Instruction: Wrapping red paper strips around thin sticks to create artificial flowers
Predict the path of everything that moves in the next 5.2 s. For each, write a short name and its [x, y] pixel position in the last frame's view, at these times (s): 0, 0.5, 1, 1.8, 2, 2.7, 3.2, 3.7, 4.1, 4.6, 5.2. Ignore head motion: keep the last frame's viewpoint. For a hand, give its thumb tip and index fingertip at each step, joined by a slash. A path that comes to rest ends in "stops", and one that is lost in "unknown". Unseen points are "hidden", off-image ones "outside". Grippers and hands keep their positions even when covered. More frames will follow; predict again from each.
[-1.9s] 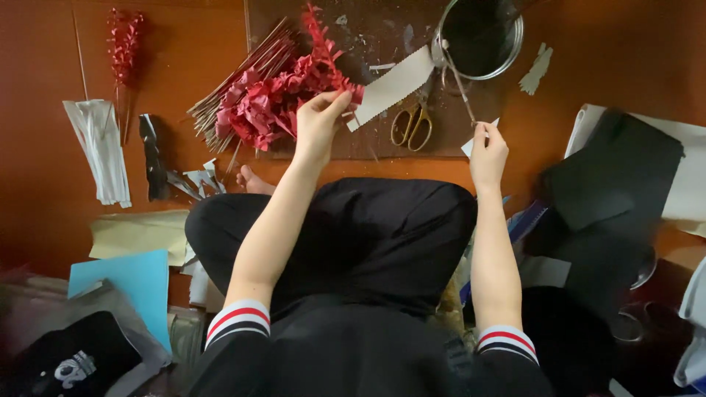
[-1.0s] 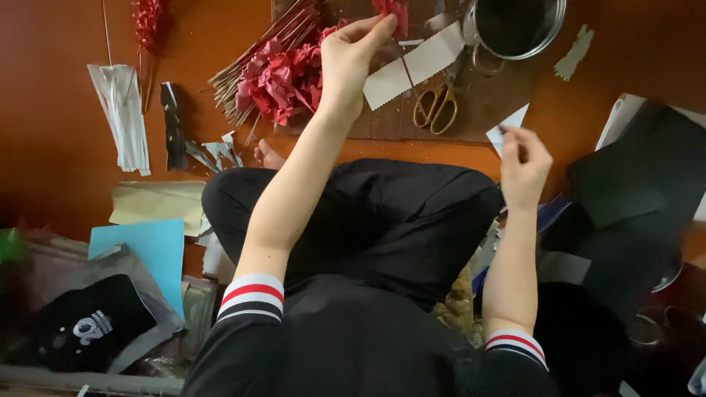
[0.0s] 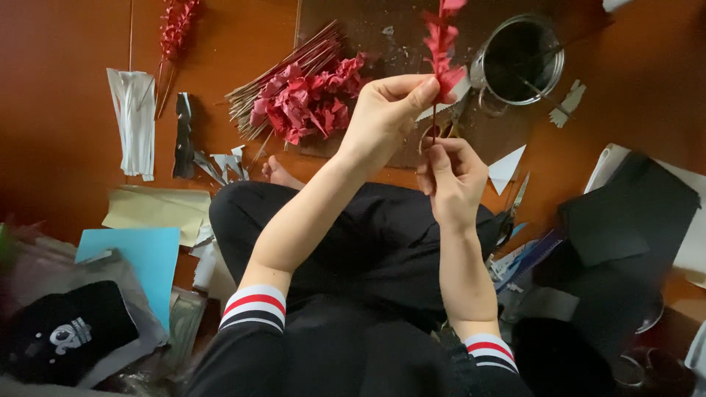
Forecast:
red paper flower stem: [440, 72] [441, 97] [434, 114] [312, 129] [280, 120] [163, 37] stops
thin red stick: hidden hidden hidden hidden hidden hidden hidden hidden hidden [345, 109] [357, 139]
fringed red paper strip: hidden hidden hidden hidden hidden hidden hidden hidden hidden [232, 107] [233, 83]
left hand: [432, 86]/[444, 87] [447, 130]/[445, 128] [422, 187]/[433, 182] [281, 195]/[291, 189] [260, 208]/[276, 202] [148, 64]/[120, 50] [259, 96]/[254, 95] [245, 111]/[236, 88] [248, 121]/[242, 99] [312, 160]/[319, 152] [249, 76]/[252, 74]
right hand: [436, 148]/[429, 144] [440, 182]/[416, 188] [425, 211]/[405, 230] [318, 220]/[308, 238] [287, 216]/[281, 242] [269, 186]/[263, 192] [314, 106]/[324, 97] [346, 105]/[354, 95] [342, 146]/[341, 142] [328, 113]/[312, 114] [348, 133]/[332, 140]

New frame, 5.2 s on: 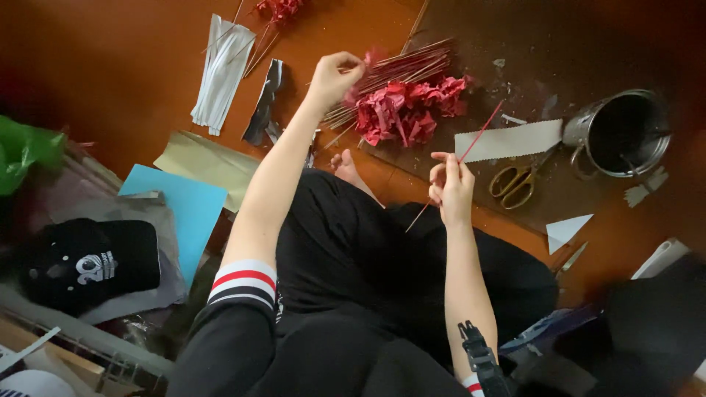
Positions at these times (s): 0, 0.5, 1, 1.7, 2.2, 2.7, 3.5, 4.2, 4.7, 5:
thin red stick: [458, 164] [520, 139] [527, 172] [586, 160] [613, 155] [592, 173] [539, 225] [544, 246] [544, 246] [540, 251]
fringed red paper strip: [362, 73] [462, 142] [516, 188] [456, 122] [469, 123] [492, 160] [592, 294] [614, 326] [620, 332] [622, 362]
left hand: [364, 68]/[366, 67] [449, 143]/[445, 134] [497, 170]/[493, 170] [435, 117]/[438, 120] [453, 129]/[449, 121] [473, 142]/[471, 141] [556, 228]/[559, 214] [572, 256]/[573, 234] [578, 261]/[568, 244] [589, 266]/[561, 256]
right hand: [451, 155]/[430, 157] [478, 136]/[478, 118] [490, 178]/[483, 173] [622, 156]/[619, 147] [616, 155]/[608, 154] [586, 188]/[578, 179] [548, 261]/[539, 249] [548, 275]/[544, 262] stops

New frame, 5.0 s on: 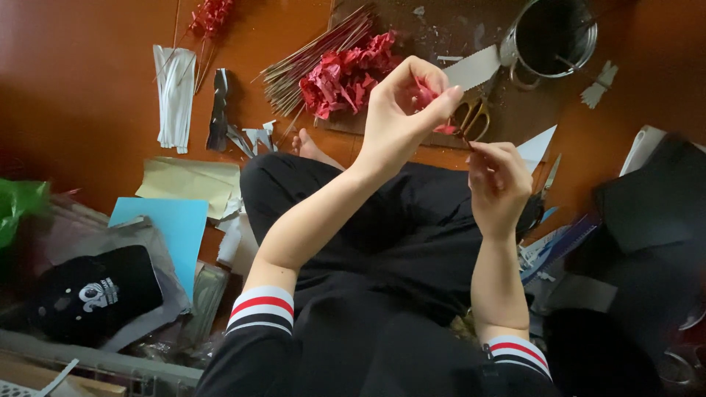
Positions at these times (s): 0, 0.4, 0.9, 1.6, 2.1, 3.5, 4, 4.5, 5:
thin red stick: [463, 132] [464, 134] [466, 143] [460, 131] [455, 132] [448, 137] [434, 126] [426, 124] [420, 131]
fringed red paper strip: [432, 104] [432, 105] [436, 107] [426, 110] [424, 114] [418, 108] [414, 81] [418, 72] [428, 82]
left hand: [460, 93]/[441, 98] [455, 99]/[449, 97] [452, 116]/[454, 110] [437, 99]/[442, 97] [429, 94]/[434, 95] [427, 95]/[426, 80] [412, 72]/[391, 68] [408, 68]/[409, 72] [413, 68]/[414, 66]
right hand: [476, 154]/[469, 146] [476, 163]/[469, 148] [474, 166]/[473, 157] [471, 157]/[470, 149] [467, 153]/[464, 148] [456, 156]/[459, 154] [446, 150]/[441, 138] [433, 155]/[433, 134] [425, 159]/[423, 159]

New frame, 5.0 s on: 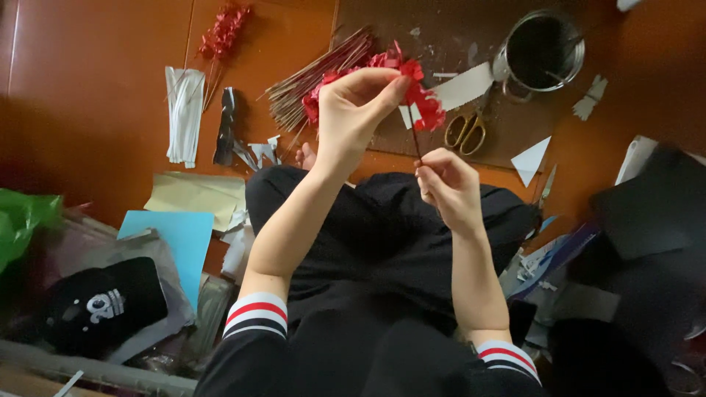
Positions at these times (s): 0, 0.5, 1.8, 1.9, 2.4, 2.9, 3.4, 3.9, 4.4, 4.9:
thin red stick: [416, 141] [417, 142] [416, 145] [416, 142] [416, 141] [417, 132] [416, 126] [419, 121] [421, 116] [420, 115]
fringed red paper strip: [419, 95] [421, 91] [420, 85] [421, 85] [424, 85] [421, 82] [418, 79] [425, 82] stops
left hand: [406, 83]/[406, 81] [415, 83]/[411, 84] [403, 77]/[404, 64] [405, 76]/[407, 67] [410, 75]/[412, 69] [406, 78]/[409, 71] [409, 79]/[410, 64] [413, 80]/[416, 76] [417, 82]/[422, 74] [418, 85]/[425, 82]
right hand: [421, 167]/[419, 168] [436, 167]/[417, 168] [422, 174]/[413, 172] [423, 175]/[417, 172] [418, 170]/[419, 169] [420, 168]/[423, 167] [428, 170]/[423, 165] [426, 162]/[428, 158] [433, 153]/[424, 151] [427, 156]/[429, 154]

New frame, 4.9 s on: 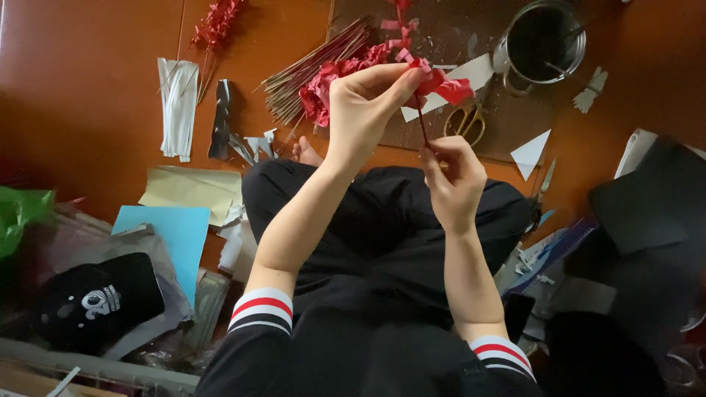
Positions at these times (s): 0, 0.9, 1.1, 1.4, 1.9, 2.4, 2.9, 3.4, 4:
fringed red paper strip: [428, 75] [436, 78] [437, 81] [439, 81] [429, 79] [426, 84] [424, 83] [418, 77] [406, 76]
left hand: [418, 77]/[425, 74] [419, 76]/[424, 68] [421, 77]/[425, 76] [420, 75]/[428, 78] [415, 80]/[422, 81] [418, 83]/[427, 78] [423, 92]/[427, 84] [425, 94]/[428, 93] [395, 73]/[417, 116]
right hand: [426, 151]/[428, 148] [421, 150]/[424, 148] [422, 149]/[429, 151] [436, 147]/[422, 149] [431, 141]/[436, 140] [434, 141]/[432, 137] [432, 138]/[439, 135] [436, 138]/[434, 134] [438, 131]/[440, 131]

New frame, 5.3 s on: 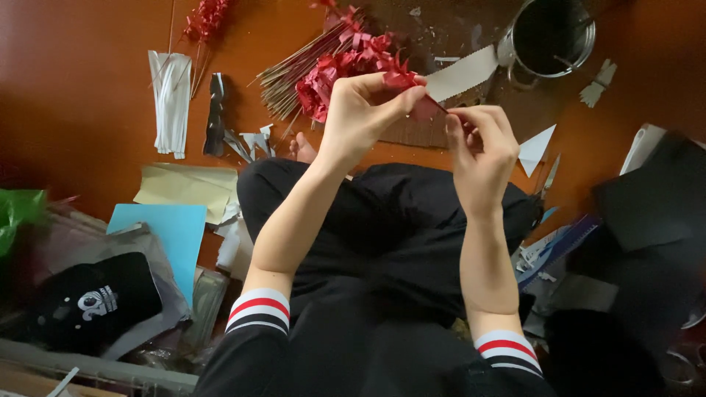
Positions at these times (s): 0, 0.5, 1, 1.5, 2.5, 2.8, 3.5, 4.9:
glue applicator stick: [580, 71] [563, 85] [554, 92] [558, 90] [574, 59] stops
thin red stick: [414, 88] [378, 66] [376, 28] [449, 22] [456, 18] [480, 23] [462, 41] [452, 41]
fringed red paper strip: [397, 75] [378, 66] [368, 22] [430, 13] [438, 2] outside [451, 5] [432, 12]
left hand: [423, 92]/[424, 83] [406, 70]/[409, 63] [408, 40]/[402, 36] [460, 27]/[461, 25] [470, 24]/[473, 22] [476, 21]/[487, 15] [473, 40]/[474, 51] [465, 39]/[460, 50]
right hand: [451, 116]/[448, 114] [582, 67]/[607, 56] [583, 133]/[576, 128] [598, 143]/[585, 134] [535, 68]/[540, 46] [505, 68]/[502, 60] [480, 89]/[472, 87] [482, 74]/[474, 67]

